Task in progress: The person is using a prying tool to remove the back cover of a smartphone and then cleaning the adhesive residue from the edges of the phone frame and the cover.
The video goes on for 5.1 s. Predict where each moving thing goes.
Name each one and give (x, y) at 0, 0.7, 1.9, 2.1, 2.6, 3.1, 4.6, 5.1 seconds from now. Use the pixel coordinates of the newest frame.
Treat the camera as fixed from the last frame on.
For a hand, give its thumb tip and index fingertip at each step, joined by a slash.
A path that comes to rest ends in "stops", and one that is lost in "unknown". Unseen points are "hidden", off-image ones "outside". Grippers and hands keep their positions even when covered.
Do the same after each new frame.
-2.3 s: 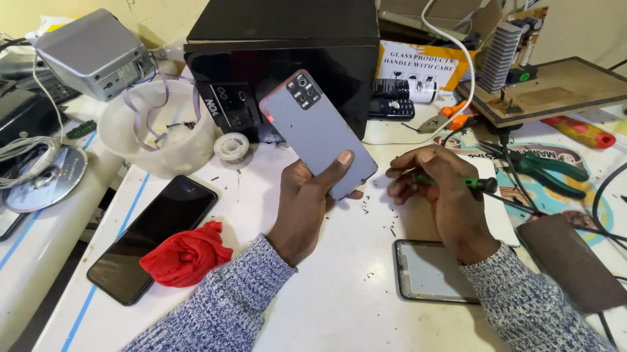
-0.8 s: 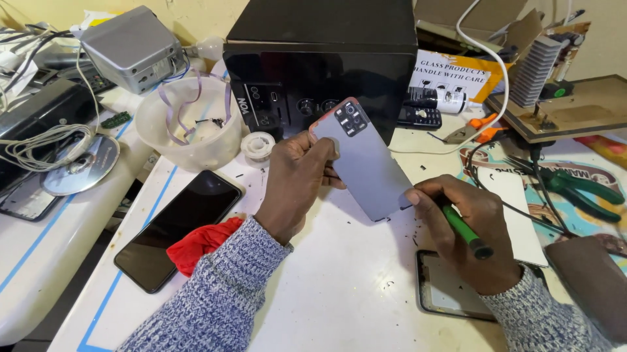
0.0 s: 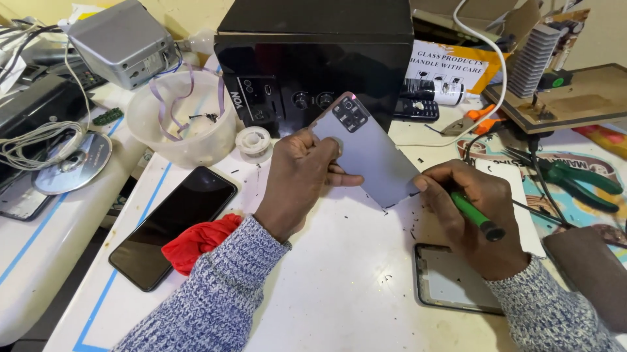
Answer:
grey phone back cover: (366, 152) (366, 126) (362, 206) (353, 210) (335, 224) stops
green-handled screwdriver: (469, 210) (468, 192) (458, 193) (451, 200) (474, 167) (449, 176) stops
left hand: (339, 144)/(333, 157) (392, 177)/(396, 177) (383, 197)/(376, 169) (378, 208)/(376, 174) (374, 201)/(372, 203) (376, 208)/(377, 201) (379, 208)/(375, 200) (382, 205)/(377, 199)
right hand: (420, 182)/(418, 183) (419, 182)/(413, 169) (408, 175)/(407, 189) (396, 187)/(399, 201) (447, 155)/(415, 154) (400, 192)/(398, 195) stops

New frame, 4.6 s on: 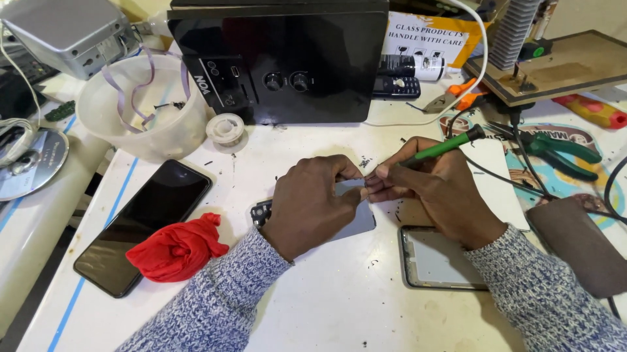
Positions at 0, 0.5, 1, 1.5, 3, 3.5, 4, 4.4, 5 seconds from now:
grey phone back cover: (317, 212) (318, 212) (317, 212) (316, 213) (316, 215) (326, 219) (332, 225) (316, 219) (324, 225)
green-handled screwdriver: (431, 153) (429, 155) (427, 153) (426, 155) (439, 160) (410, 205) (409, 205) (435, 212) (468, 179)
left hand: (361, 192)/(357, 183) (364, 188)/(358, 183) (362, 190)/(357, 182) (362, 189)/(356, 185) (357, 188)/(355, 185) (358, 196)/(365, 188) (355, 203)/(347, 212) (347, 177)/(346, 178) (361, 192)/(355, 191)
right hand: (379, 168)/(379, 173) (379, 173)/(381, 175) (372, 175)/(381, 175) (374, 175)/(378, 176) (383, 167)/(384, 164) (373, 189)/(386, 184) (373, 192)/(391, 188) (383, 198)/(396, 191) (389, 173)/(392, 163)

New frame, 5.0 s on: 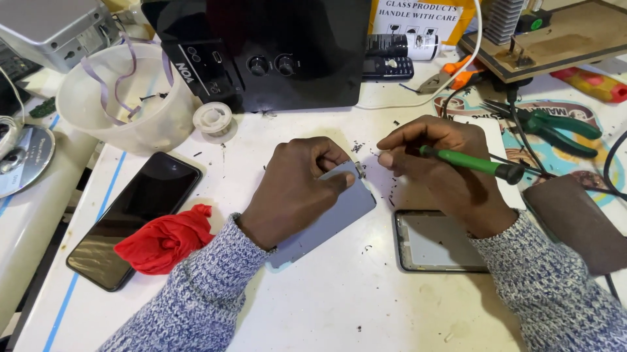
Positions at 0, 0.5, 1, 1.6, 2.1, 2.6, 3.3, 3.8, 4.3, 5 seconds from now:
green-handled screwdriver: (460, 159) (471, 146) (429, 146) (431, 149) (427, 148) (431, 148) (424, 139) (422, 135) (423, 136) (468, 132)
left hand: (353, 177)/(347, 176) (353, 183)/(358, 175) (359, 194)/(354, 179) (355, 192)/(353, 180) (357, 193)/(351, 185) (359, 193)/(352, 184) (360, 193)/(354, 184) (359, 192)/(353, 185) (361, 193)/(353, 183) (348, 180)/(350, 177)
right hand: (380, 157)/(383, 146) (415, 126)/(383, 150) (379, 164)/(373, 155) (377, 167)/(380, 170) (378, 168)/(384, 174) (379, 167)/(389, 174) (370, 164)/(385, 167) (373, 163)/(388, 168) (373, 163)/(386, 167) (406, 144)/(409, 142)

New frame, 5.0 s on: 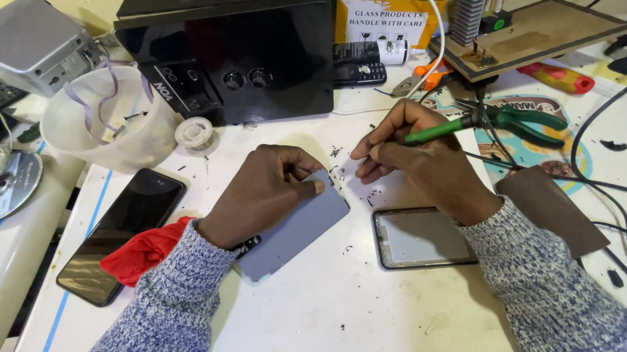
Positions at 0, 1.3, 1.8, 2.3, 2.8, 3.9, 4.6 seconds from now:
grey phone back cover: (291, 225) (327, 234) (317, 216) (314, 224) (315, 235) (326, 242) (326, 242)
green-handled screwdriver: (429, 133) (401, 168) (472, 145) (422, 166) (398, 181) (402, 156) (386, 183)
left hand: (324, 185)/(325, 182) (338, 178)/(335, 195) (331, 164)/(327, 157) (337, 174)/(324, 167) (333, 180)/(336, 183) (336, 189)/(342, 193) (331, 191)/(342, 191)
right hand: (374, 147)/(376, 146) (355, 159)/(378, 150) (388, 123)/(373, 125) (348, 157)/(363, 155) (344, 178)/(356, 164) (349, 178)/(366, 166) (337, 176)/(361, 166)

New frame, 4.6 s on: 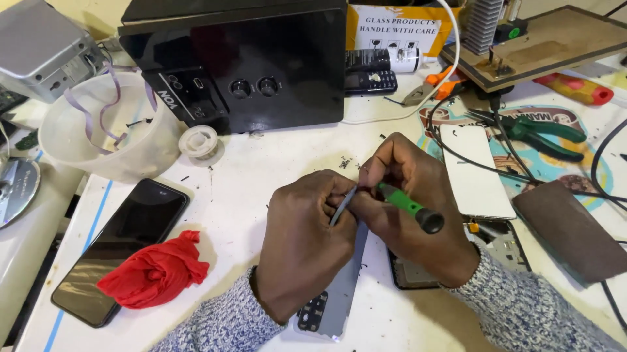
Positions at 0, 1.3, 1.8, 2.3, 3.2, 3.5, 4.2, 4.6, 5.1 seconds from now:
grey phone back cover: (337, 264) (326, 226) (324, 241) (327, 242) (340, 244) (329, 231) (326, 221) (329, 241) (338, 239)
green-handled screwdriver: (402, 201) (449, 179) (404, 222) (431, 185) (426, 190) (471, 155) (457, 183) (414, 220) (427, 187)
left hand: (342, 209)/(354, 209) (340, 170)/(326, 157) (354, 189)/(347, 176) (350, 182)/(349, 179) (355, 183)/(357, 180) (336, 170)/(330, 161) (339, 165)/(327, 156) (356, 184)/(358, 180) (351, 181)/(348, 170)
right hand: (348, 193)/(375, 183) (375, 171)/(370, 168) (369, 200)/(375, 196) (367, 184)/(368, 187) (371, 184)/(380, 187) (418, 138)/(423, 148) (388, 161)/(375, 147) (368, 193)/(374, 189) (381, 167)/(384, 172)

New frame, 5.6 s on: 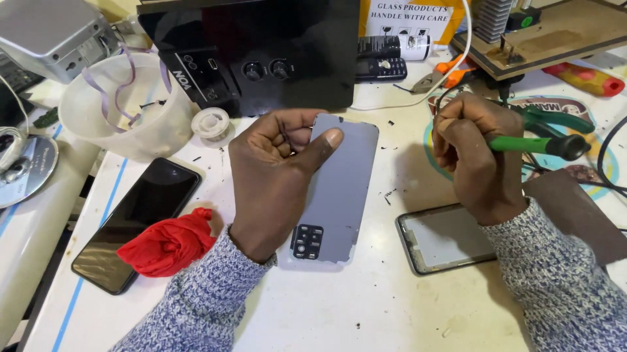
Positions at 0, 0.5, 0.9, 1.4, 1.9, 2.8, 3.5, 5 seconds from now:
grey phone back cover: (335, 190) (330, 181) (343, 193) (340, 197) (317, 165) (319, 153) (317, 138) (291, 117)
green-handled screwdriver: (519, 145) (472, 165) (477, 167) (474, 157) (426, 192) (437, 176) (437, 185) (441, 178)
left hand: (336, 134)/(323, 116) (328, 125)/(313, 111) (346, 138)/(330, 123) (344, 140)/(329, 123) (305, 111)/(286, 101) (291, 102)/(271, 98) (327, 124)/(310, 109) (303, 104)/(282, 86)
right hand: (446, 126)/(445, 148) (384, 147)/(379, 154) (386, 144)/(389, 148) (384, 141)/(382, 150) (348, 208)/(359, 196) (353, 176)/(363, 193) (352, 191)/(347, 185) (357, 181)/(360, 173)

